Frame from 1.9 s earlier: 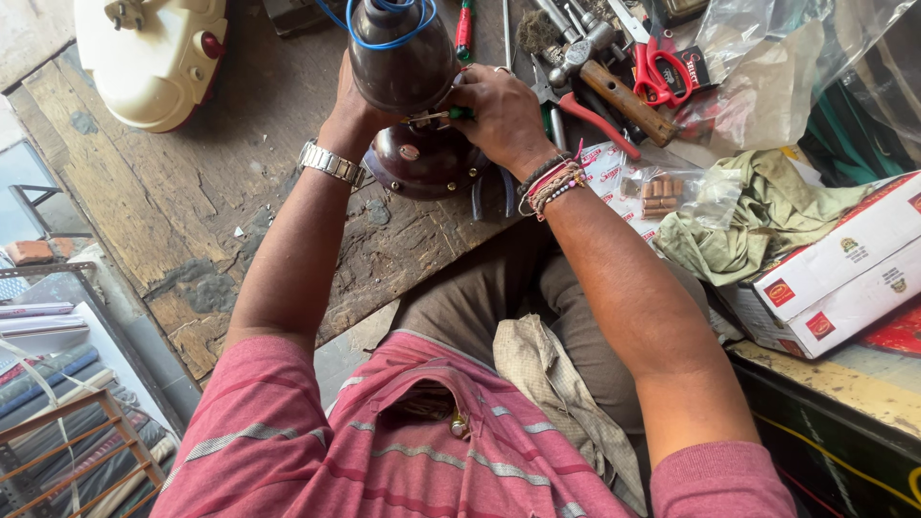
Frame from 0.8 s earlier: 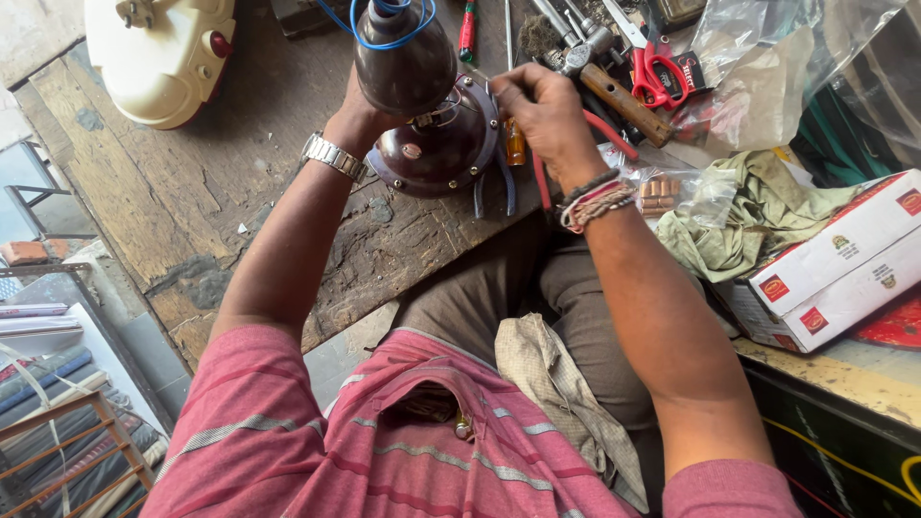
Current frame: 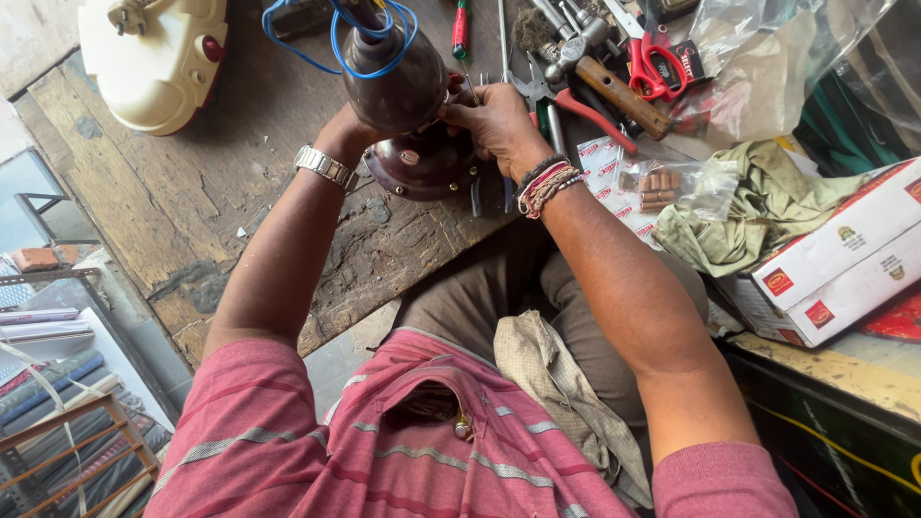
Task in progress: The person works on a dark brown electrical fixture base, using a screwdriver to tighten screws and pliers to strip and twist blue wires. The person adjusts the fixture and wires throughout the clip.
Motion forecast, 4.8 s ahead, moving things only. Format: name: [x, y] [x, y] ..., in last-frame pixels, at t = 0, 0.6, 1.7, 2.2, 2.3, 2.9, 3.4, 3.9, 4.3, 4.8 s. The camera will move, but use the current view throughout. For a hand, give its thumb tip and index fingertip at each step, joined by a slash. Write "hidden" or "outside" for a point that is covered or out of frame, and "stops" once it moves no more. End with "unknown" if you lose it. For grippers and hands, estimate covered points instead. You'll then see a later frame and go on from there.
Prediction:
small green-handled screwdriver: [473, 96] [465, 101] [474, 121] [466, 125] stops
left hand: [435, 115]/[447, 76] [444, 123]/[455, 80] [431, 87]/[430, 50] stops
right hand: [441, 106]/[450, 117] [432, 113]/[446, 129] [466, 128]/[470, 112] [456, 130]/[461, 116] [455, 129]/[460, 116] [456, 127]/[458, 114] [459, 133]/[470, 112] [464, 113]/[474, 129] [462, 117]/[474, 137] [445, 131]/[466, 114]

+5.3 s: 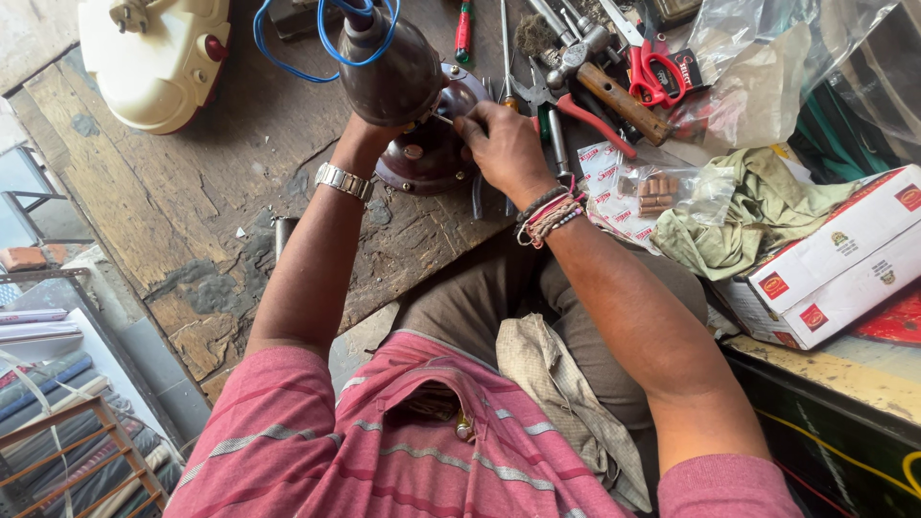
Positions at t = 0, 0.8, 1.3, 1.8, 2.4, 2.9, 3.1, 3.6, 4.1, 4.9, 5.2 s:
small green-handled screwdriver: [459, 125] [450, 128] [455, 132] [455, 127] [465, 86] [469, 86] [474, 87] stops
left hand: [439, 94]/[434, 57] [439, 97]/[435, 66] [439, 101]/[438, 72] [439, 104]/[440, 70] [437, 113]/[441, 79] [431, 117]/[430, 91] [423, 124]/[424, 102] [424, 125]/[427, 102] [421, 128]/[419, 114] [423, 125]/[425, 109] [416, 126]/[417, 112]
right hand: [459, 123]/[467, 131] [453, 136]/[457, 127] [445, 140]/[458, 114] [448, 131]/[446, 127] [458, 88]/[455, 72] [463, 85]/[467, 77] [463, 87]/[476, 89] [457, 96]/[471, 84] [469, 88]/[472, 82] [474, 90]/[464, 82] [474, 96]/[462, 82]

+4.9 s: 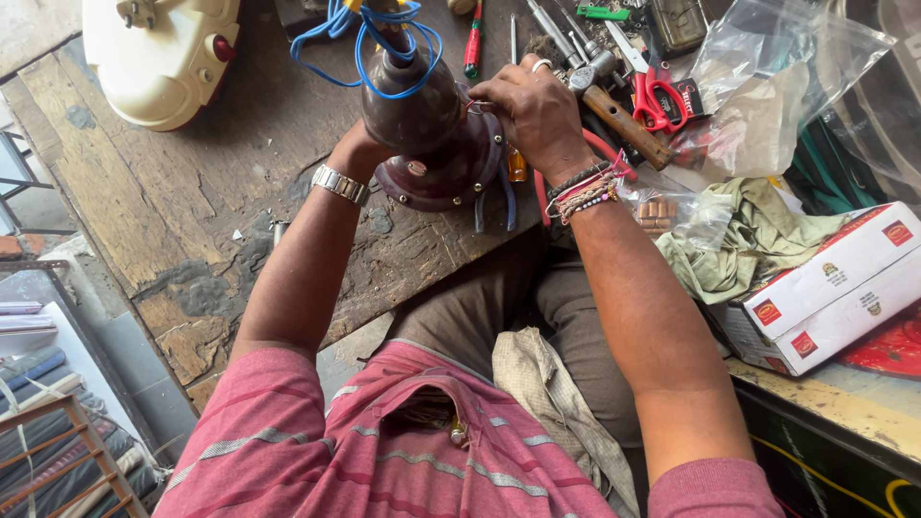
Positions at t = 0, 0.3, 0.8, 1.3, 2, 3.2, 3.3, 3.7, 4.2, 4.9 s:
small green-handled screwdriver: [484, 104] [486, 105] [486, 104] [506, 98] [487, 109] [478, 116] [477, 114] [460, 121] stops
left hand: [429, 133]/[431, 118] [421, 134]/[423, 121] [442, 128]/[451, 94] [449, 124]/[453, 73] [441, 118]/[446, 53] [437, 108]/[451, 84] [439, 111]/[448, 79] [433, 112]/[441, 82] [433, 132]/[447, 78] [433, 135]/[447, 73]
right hand: [483, 102]/[474, 93] [483, 107]/[473, 93] [472, 110]/[482, 103] [480, 114]/[465, 103] [448, 110]/[451, 104] [445, 122]/[446, 106] [445, 117]/[449, 106] [449, 126]/[450, 102] [442, 127]/[441, 106] [440, 126]/[443, 112]

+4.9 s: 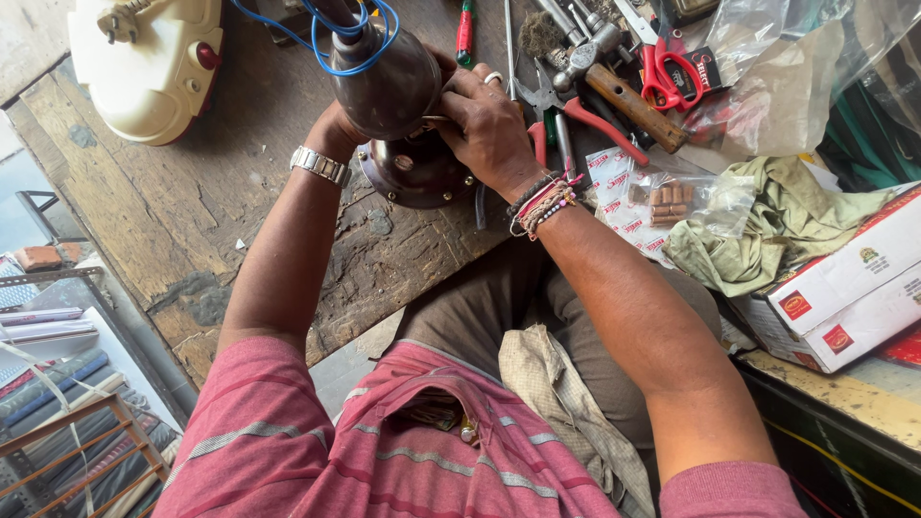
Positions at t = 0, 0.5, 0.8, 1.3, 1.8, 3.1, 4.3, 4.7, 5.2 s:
small green-handled screwdriver: [445, 121] [445, 117] [480, 103] [465, 129] [469, 120] [466, 116] [467, 124] [464, 125] [453, 136]
left hand: [425, 132]/[434, 67] [426, 130]/[430, 72] [430, 121]/[431, 78] [436, 93]/[436, 65] [434, 88]/[428, 59] [436, 96]/[425, 62] [439, 101]/[430, 66] stops
right hand: [431, 123]/[433, 109] [425, 119]/[425, 91] [467, 115]/[460, 87] [467, 140]/[468, 120] [466, 130]/[467, 110] [469, 107]/[484, 120] [454, 133]/[471, 102] [446, 124]/[459, 111] [432, 134]/[443, 123]

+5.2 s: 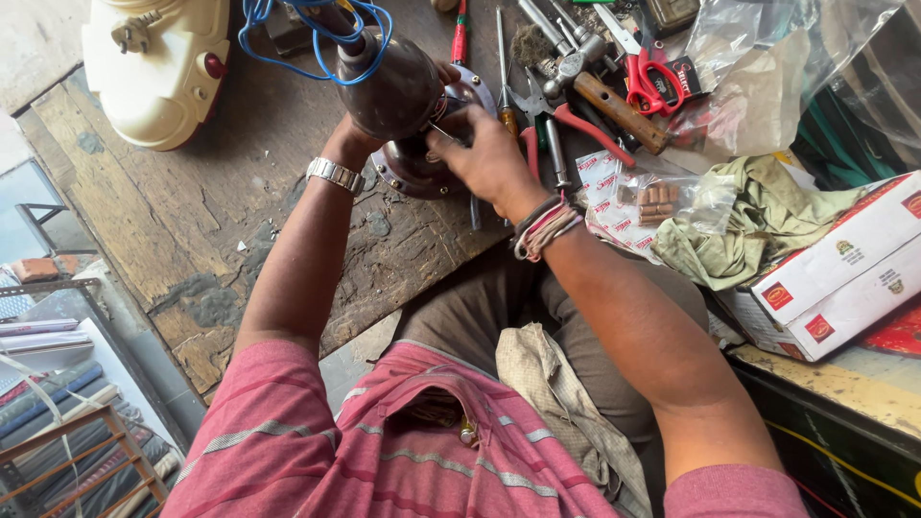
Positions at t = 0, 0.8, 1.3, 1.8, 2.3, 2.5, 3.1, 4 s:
small green-handled screwdriver: [452, 138] [464, 109] [457, 109] [452, 113] [514, 80] [484, 109] [510, 90] [505, 88]
left hand: [436, 108]/[446, 80] [434, 119]/[441, 69] [437, 129]/[446, 61] [437, 135]/[439, 61] [438, 122]/[450, 66] [435, 124]/[449, 66] [441, 114]/[450, 71] [443, 105]/[446, 78]
right hand: [431, 136]/[442, 125] [454, 134]/[455, 121] [433, 111]/[435, 93] [436, 118]/[434, 100] [480, 80]/[484, 72] [453, 124]/[449, 94] [478, 105]/[475, 94] [474, 80]/[476, 84]

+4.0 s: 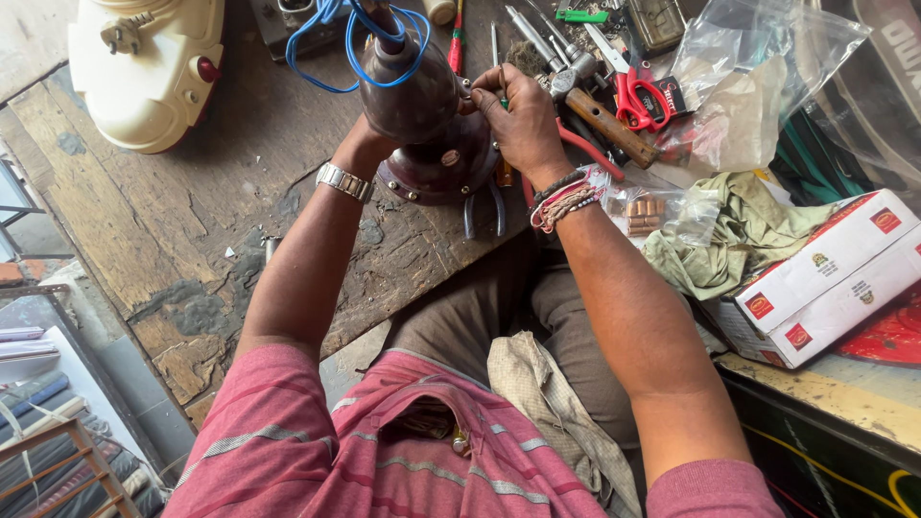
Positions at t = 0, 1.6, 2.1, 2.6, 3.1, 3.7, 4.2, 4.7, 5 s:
small green-handled screwdriver: [502, 98] [476, 99] [481, 101] [493, 102] [489, 106] [488, 102] [481, 101] [493, 102] [487, 109]
right hand: [473, 89]/[474, 93] [468, 103]/[470, 88] [474, 101]/[473, 90] [470, 104]/[472, 101] [462, 110]/[467, 99] [464, 100]/[462, 95] stops

